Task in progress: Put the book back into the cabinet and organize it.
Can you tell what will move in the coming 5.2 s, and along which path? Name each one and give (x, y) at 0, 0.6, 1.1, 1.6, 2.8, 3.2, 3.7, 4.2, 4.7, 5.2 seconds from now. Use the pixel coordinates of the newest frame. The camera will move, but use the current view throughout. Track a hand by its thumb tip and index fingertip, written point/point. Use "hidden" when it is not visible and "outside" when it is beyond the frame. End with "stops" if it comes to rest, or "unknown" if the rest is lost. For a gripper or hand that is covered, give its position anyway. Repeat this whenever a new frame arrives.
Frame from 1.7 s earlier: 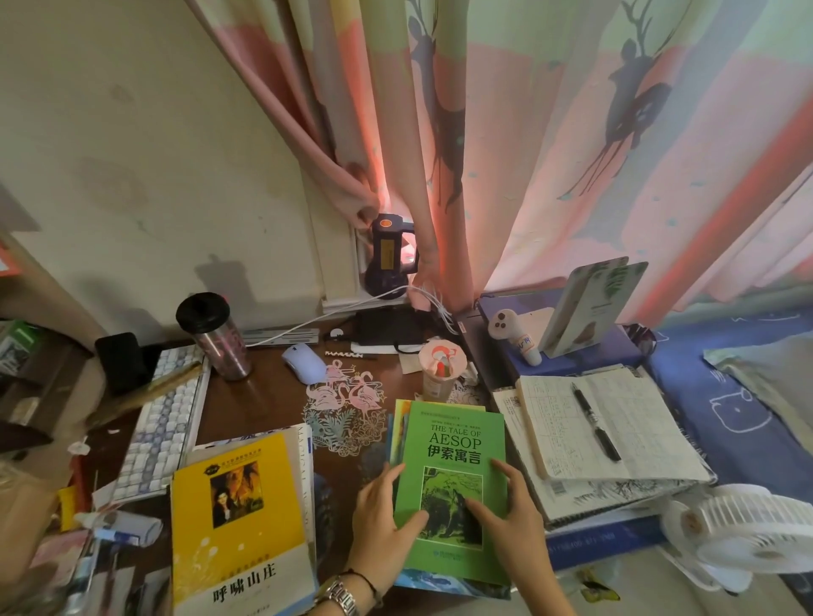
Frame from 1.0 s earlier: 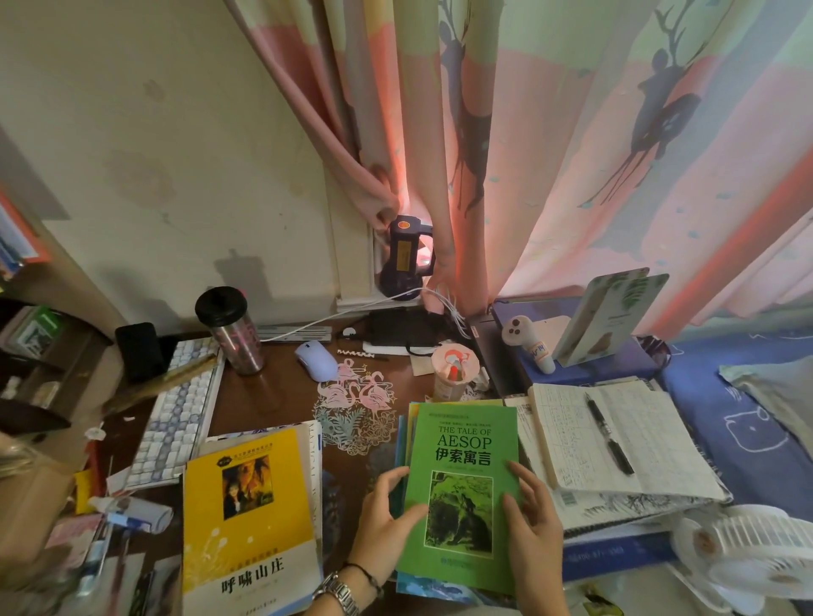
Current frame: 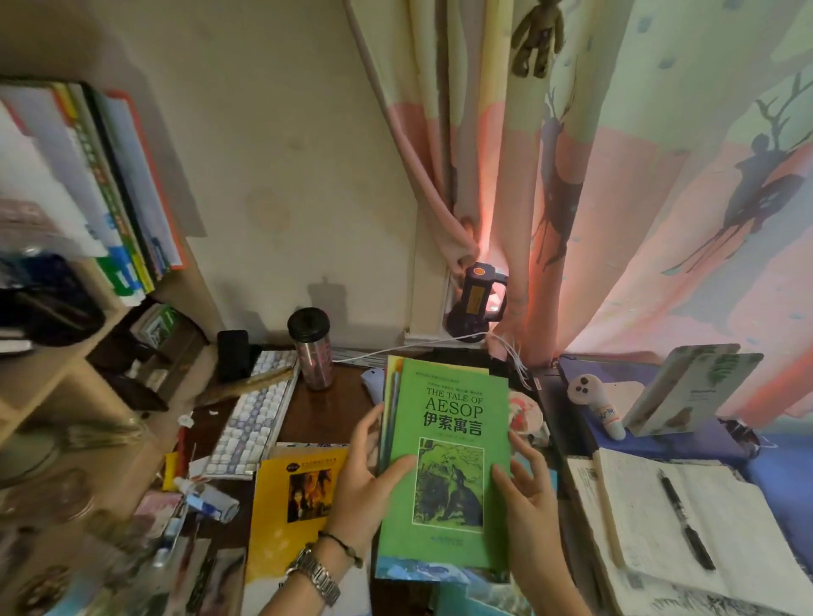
book stack with green Aesop cover: (445, 465) (179, 284) hidden hidden hidden hidden outside outside outside outside
left hand: (421, 455)/(392, 405) (178, 298)/(92, 215) unknown
right hand: (490, 471)/(499, 439) (290, 304)/(294, 261) outside outside outside outside outside outside outside outside

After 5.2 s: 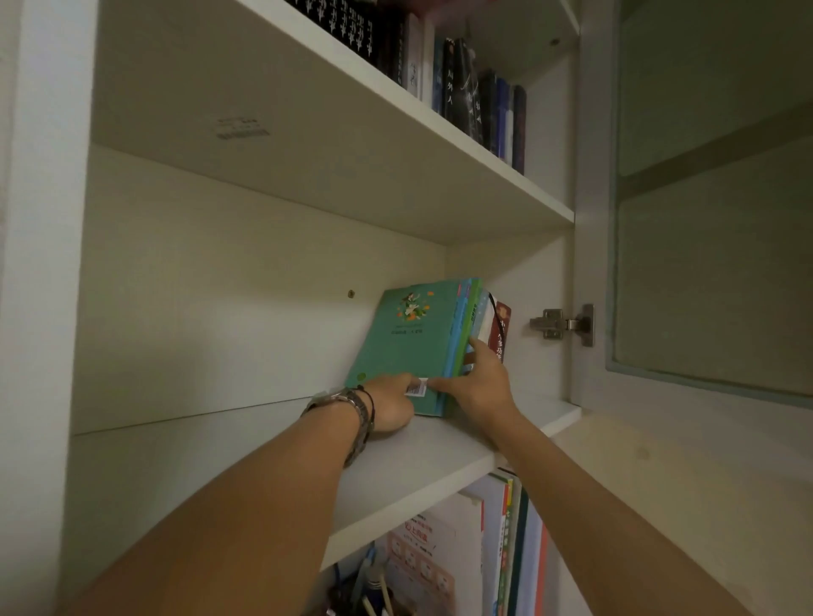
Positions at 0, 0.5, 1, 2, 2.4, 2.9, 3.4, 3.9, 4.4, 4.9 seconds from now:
book stack with green Aesop cover: (415, 345) (410, 346) (407, 347) (409, 347) (419, 354) (431, 366) stops
left hand: (403, 406)/(417, 376) (400, 410)/(412, 376) (400, 412)/(412, 376) (414, 408)/(415, 377) (466, 414)/(458, 419) outside unknown
right hand: (426, 381)/(449, 345) (413, 414)/(438, 345) (423, 408)/(440, 356) (447, 401)/(458, 367) (595, 457)/(594, 427) outside unknown

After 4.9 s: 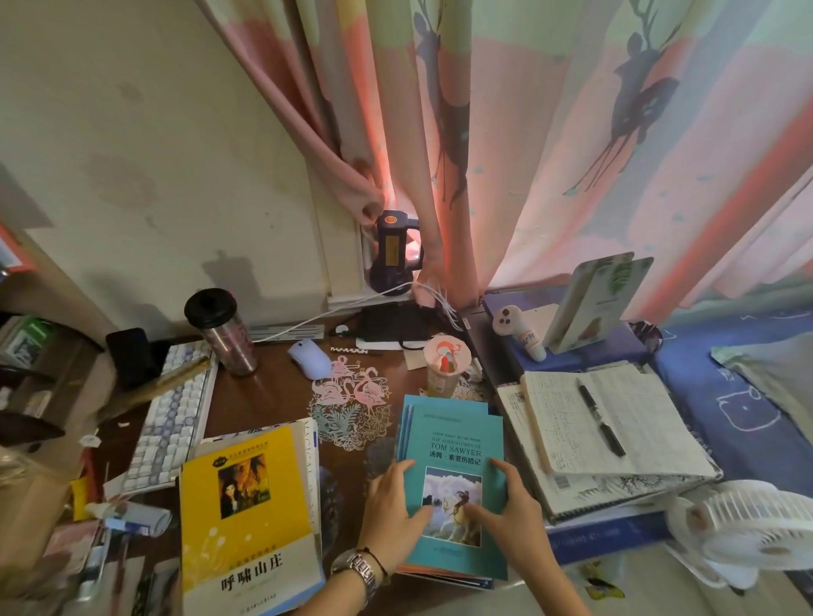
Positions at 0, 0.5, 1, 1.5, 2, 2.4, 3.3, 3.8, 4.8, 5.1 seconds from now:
book stack with teal Tom Sawyer cover: (452, 489) (453, 484) (451, 482) (300, 385) outside hidden hidden hidden hidden hidden
left hand: (430, 500)/(412, 455) (429, 486)/(418, 457) (420, 467)/(398, 430) (284, 372)/(239, 323) outside unknown
right hand: (463, 502)/(486, 457) (462, 501)/(486, 458) (462, 489)/(489, 443) (342, 383)/(369, 332) outside unknown

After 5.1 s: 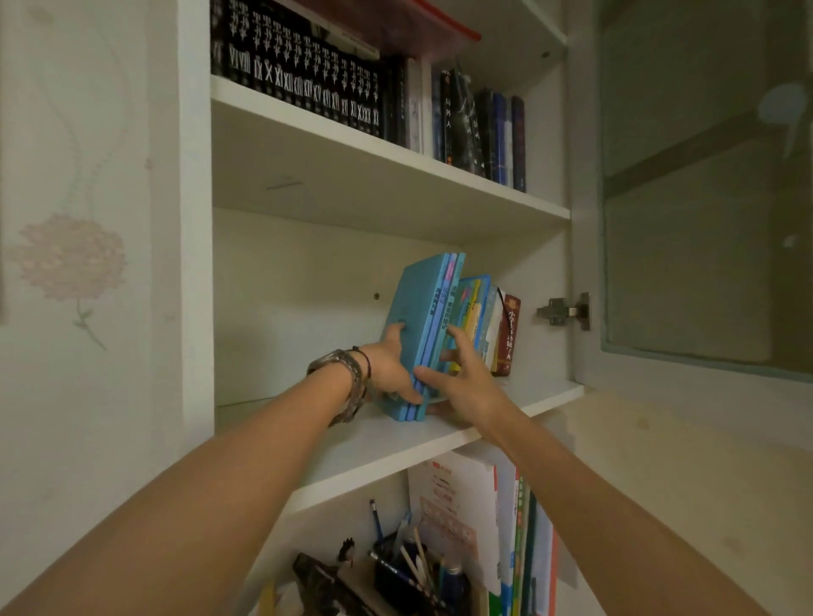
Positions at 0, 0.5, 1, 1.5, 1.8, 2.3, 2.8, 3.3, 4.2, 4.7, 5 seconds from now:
book stack with green Aesop cover: (462, 309) (462, 309) (462, 309) (453, 338) (454, 338) (451, 333) (440, 327) (448, 327) stops
book stack with teal Tom Sawyer cover: (424, 334) (415, 336) (415, 338) (415, 338) (416, 338) (414, 335) (408, 328) (416, 327) stops
bunch of yellow, blue and white books: (483, 320) (483, 320) (483, 320) (472, 331) (469, 331) (466, 325) (450, 325) (457, 326) (462, 323) stops
left hand: (425, 395)/(401, 320) (419, 400)/(399, 345) (420, 387)/(403, 340) (423, 385)/(404, 338) (423, 385)/(405, 336) (431, 386)/(402, 329) (434, 382)/(390, 325) (438, 380)/(399, 321) (446, 375)/(403, 322) stops
right hand: (417, 366)/(435, 320) (419, 360)/(440, 328) (425, 353)/(462, 318) (443, 352)/(490, 323) (436, 354)/(478, 308) (435, 356)/(471, 301) (430, 365)/(458, 303) (443, 366)/(465, 306) (452, 359)/(468, 311) (454, 356)/(460, 304) (457, 349)/(468, 307)

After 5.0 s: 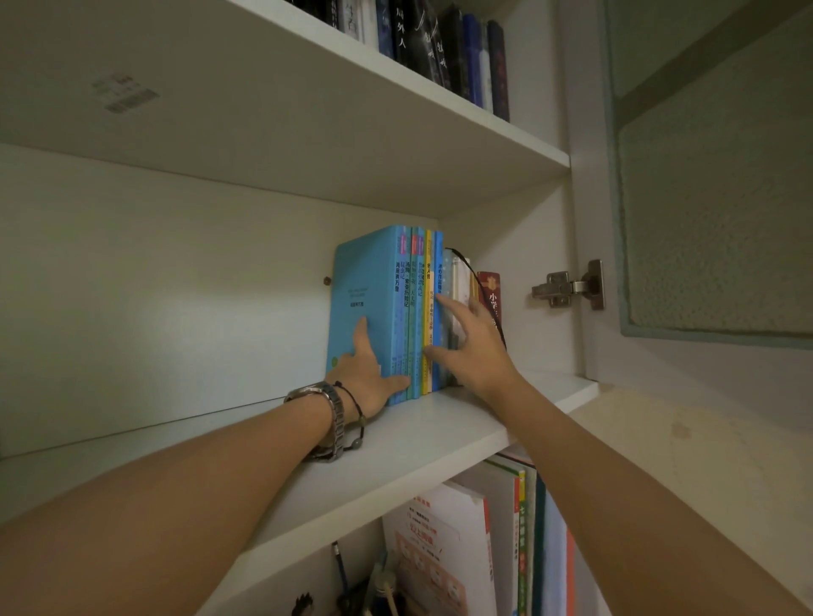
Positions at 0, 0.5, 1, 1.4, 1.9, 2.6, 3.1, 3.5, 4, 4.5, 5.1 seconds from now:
book stack with teal Tom Sawyer cover: (371, 315) (372, 315) (385, 319) (384, 319) (382, 318) (360, 319) (351, 355) (351, 355) hidden hidden hidden
bunch of yellow, blue and white books: (442, 309) (442, 310) (451, 316) (451, 317) (452, 315) (453, 342) (453, 342) (453, 342) hidden hidden hidden
thick dark red book: (490, 307) (490, 307) (485, 316) (484, 317) (485, 313) (481, 331) (481, 331) (481, 331) hidden hidden hidden
left hand: (410, 376)/(360, 312) (408, 378)/(362, 315) (408, 377)/(372, 323) (402, 389)/(379, 330) (401, 390)/(378, 350) (448, 407)/(421, 408) outside unknown
right hand: (429, 344)/(442, 287) (436, 342)/(441, 299) (447, 355)/(454, 324) (459, 348)/(467, 318) (451, 335)/(453, 326) (515, 408)/(510, 381) outside unknown

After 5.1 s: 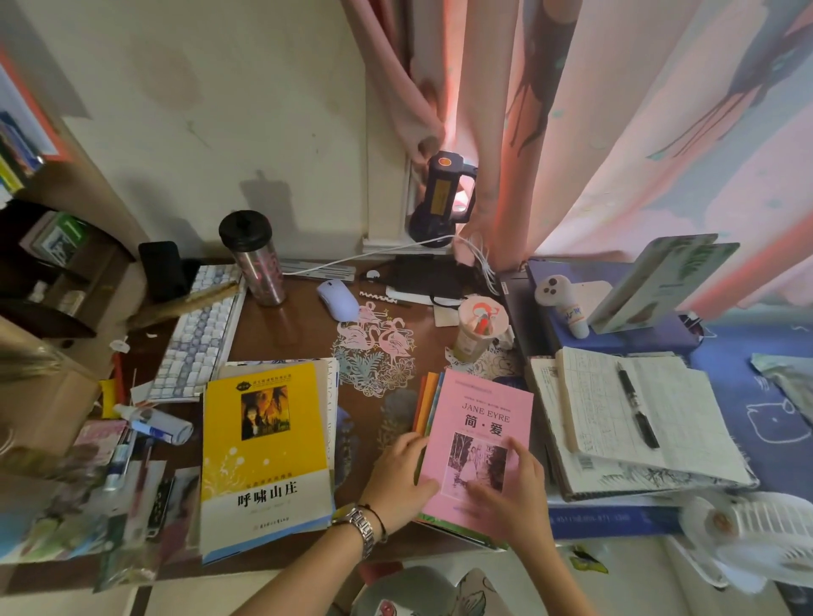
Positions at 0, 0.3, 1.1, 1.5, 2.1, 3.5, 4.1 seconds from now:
book stack with pink Jane Eyre cover: (473, 451) (473, 450) (474, 451) (479, 451) (385, 418) hidden hidden
left hand: (437, 473)/(431, 428) (437, 482)/(432, 434) (433, 475)/(429, 437) (436, 451)/(417, 417) (373, 382)/(357, 332) unknown
right hand: (467, 484)/(508, 436) (466, 486)/(507, 438) (496, 453)/(512, 426) (500, 452)/(515, 420) (449, 384)/(471, 347) unknown

